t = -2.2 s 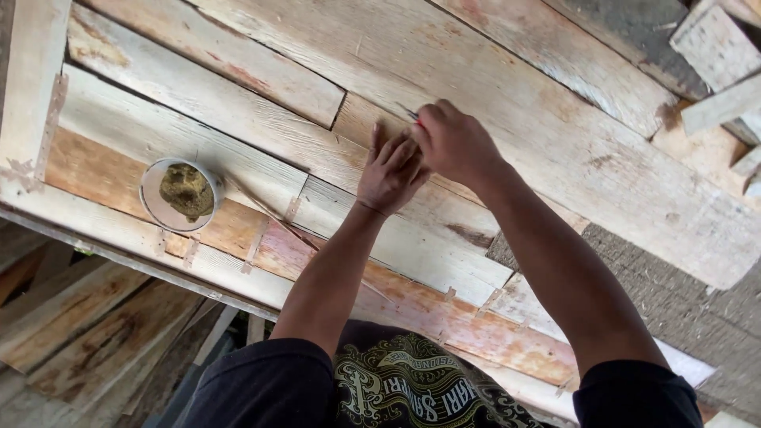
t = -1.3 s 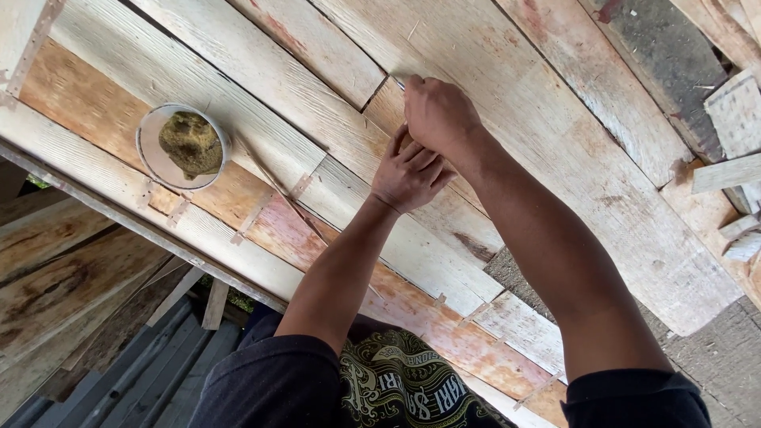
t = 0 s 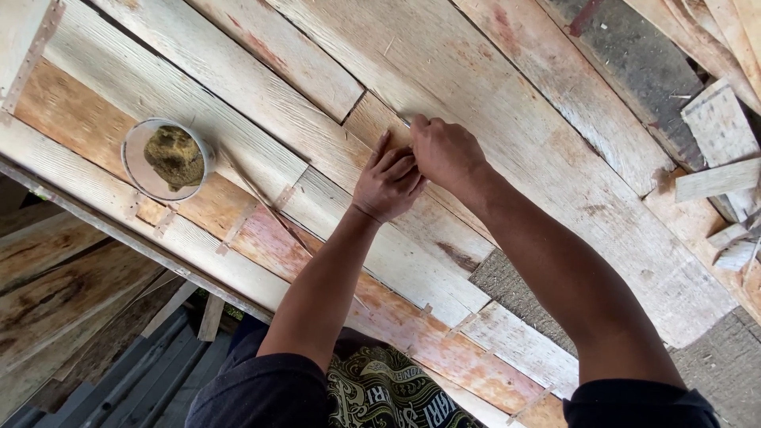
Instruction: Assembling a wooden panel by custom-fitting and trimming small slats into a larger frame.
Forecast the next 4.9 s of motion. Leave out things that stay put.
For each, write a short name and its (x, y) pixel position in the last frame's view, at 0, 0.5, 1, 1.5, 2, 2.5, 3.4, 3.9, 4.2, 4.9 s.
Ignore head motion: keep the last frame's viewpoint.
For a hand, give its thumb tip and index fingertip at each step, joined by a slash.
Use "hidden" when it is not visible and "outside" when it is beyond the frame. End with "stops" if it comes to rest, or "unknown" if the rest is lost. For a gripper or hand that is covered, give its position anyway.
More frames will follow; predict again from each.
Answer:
red utility knife: (410, 122) (419, 135) (395, 112) (390, 109) (408, 125) (433, 139) (376, 82) (536, 204) (532, 283) (535, 280)
thin tan wooden slat: (424, 181) (418, 175) (416, 179) (419, 175) (422, 178) (427, 185) (411, 186) (447, 197) (458, 205) (456, 205)
left hand: (430, 170)/(424, 167) (424, 167)/(417, 159) (424, 166)/(415, 164) (422, 165)/(414, 165) (424, 166)/(415, 167) (420, 168)/(412, 164) (410, 170)/(405, 168) (417, 179)/(432, 157) (431, 188)/(441, 160) (430, 187)/(437, 159)
right hand: (423, 137)/(429, 134) (424, 140)/(431, 144) (396, 121)/(408, 121) (396, 122)/(407, 122) (418, 134)/(425, 136) (438, 141)/(451, 152) (374, 85)/(380, 88) (531, 179)/(553, 169) (557, 266)/(557, 274) (571, 267)/(559, 269)

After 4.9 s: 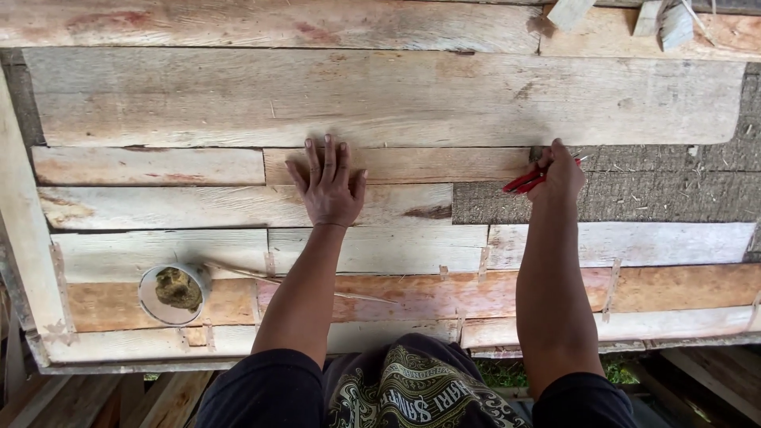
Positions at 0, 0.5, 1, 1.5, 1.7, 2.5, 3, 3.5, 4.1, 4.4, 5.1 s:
right hand: (564, 141)/(553, 152) (552, 145)/(549, 152) (557, 143)/(551, 151) (546, 135)/(546, 143) (543, 135)/(544, 143) (533, 139)/(540, 146) (537, 144)/(538, 145) (532, 139)/(538, 143) (529, 140)/(538, 146) stops

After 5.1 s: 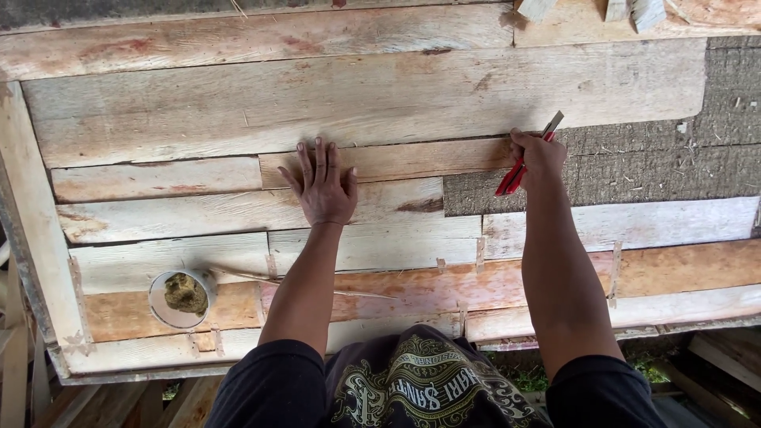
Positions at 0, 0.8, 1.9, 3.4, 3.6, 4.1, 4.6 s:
red utility knife: (526, 160) (524, 157) (558, 194) (460, 193) (458, 189) (460, 213) (455, 180)
thin tan wooden slat: (389, 162) (391, 159) (444, 175) stops
left hand: (353, 165)/(335, 142) (341, 171)/(337, 143) (393, 180)/(394, 188) (433, 194)/(441, 166) stops
right hand: (514, 131)/(523, 139) (498, 154)/(516, 145) (561, 178)/(581, 161) (459, 204)/(462, 203) (459, 201)/(461, 199) (461, 226)/(463, 225) (450, 192)/(456, 191)

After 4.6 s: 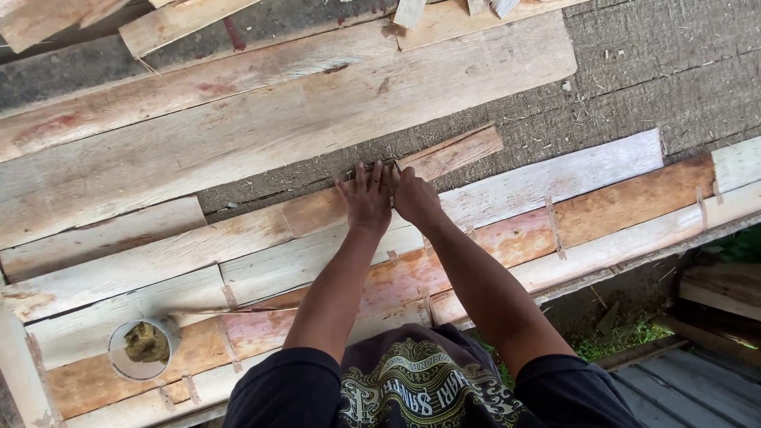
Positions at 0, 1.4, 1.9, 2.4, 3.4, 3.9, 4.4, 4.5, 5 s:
red utility knife: (401, 176) (407, 193) (426, 234) (434, 190) (402, 175) stops
thin tan wooden slat: (395, 178) (392, 176) (392, 177) (388, 160) stops
left hand: (385, 197)/(386, 168) (381, 196)/(383, 166) (391, 200)/(382, 166) (368, 168)/(371, 157) (289, 166)/(261, 159) (287, 166)/(273, 167) (281, 175)/(270, 169) (276, 173)/(266, 167) (271, 173)/(263, 170)
right hand: (399, 187)/(405, 186) (409, 206)/(413, 204) (418, 223)/(419, 221) (422, 194)/(426, 168) (404, 189)/(392, 147) (402, 188)/(394, 144) (403, 190)/(395, 146) (403, 191)/(396, 147) (399, 198)/(392, 151)

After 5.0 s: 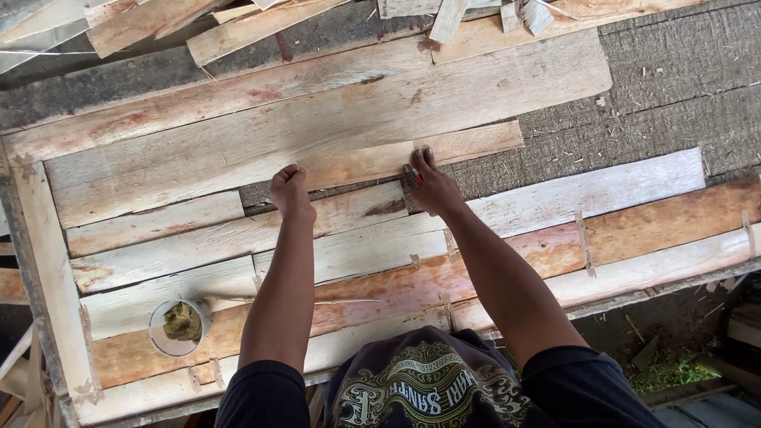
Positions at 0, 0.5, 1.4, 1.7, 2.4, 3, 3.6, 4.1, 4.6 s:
red utility knife: (417, 177) (462, 170) (518, 168) (525, 160) (531, 166) (529, 168) (529, 168) (530, 172) (496, 172)
thin tan wooden slat: (407, 157) (414, 157) (411, 157) (413, 155) (417, 158) (416, 160) (414, 161) (413, 162) (374, 174)
left hand: (301, 169)/(294, 166) (366, 179)/(354, 148) (419, 185)/(419, 153) (419, 186)/(418, 153) (407, 185)/(413, 154) (404, 185)/(413, 157) (402, 184)/(412, 158) (401, 182)/(411, 155) (360, 200)/(367, 166)
right hand: (416, 195)/(413, 152) (452, 171)/(457, 141) (518, 141)/(522, 142) (523, 135)/(530, 137) (529, 140)/(536, 140) (528, 143)/(533, 142) (525, 144)/(531, 141) (522, 149)/(528, 144) (479, 154)/(487, 149)

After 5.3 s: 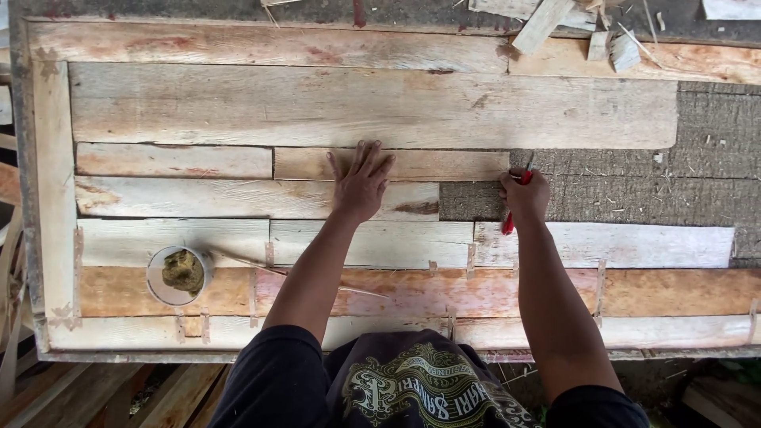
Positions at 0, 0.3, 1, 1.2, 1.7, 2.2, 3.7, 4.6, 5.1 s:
red utility knife: (518, 194) (520, 189) (521, 190) (522, 191) (513, 197) (420, 182) (272, 179) (267, 175) (265, 175)
thin tan wooden slat: (392, 165) (392, 166) (390, 166) (391, 166) (390, 168) (377, 167) (350, 163) stops
left hand: (385, 180)/(393, 159) (384, 181)/(387, 152) (385, 180)/(386, 152) (386, 180)/(387, 152) (384, 190)/(382, 150) (270, 201)/(266, 172) (244, 172)/(249, 150) (243, 175)/(241, 149) (245, 177)/(239, 149)
right hand: (504, 176)/(513, 175) (501, 177)/(511, 174) (499, 178)/(512, 176) (501, 179)/(513, 177) (493, 181)/(507, 176) (397, 184)/(408, 167) (268, 189)/(279, 182) (264, 177)/(281, 178) (262, 176)/(277, 179)

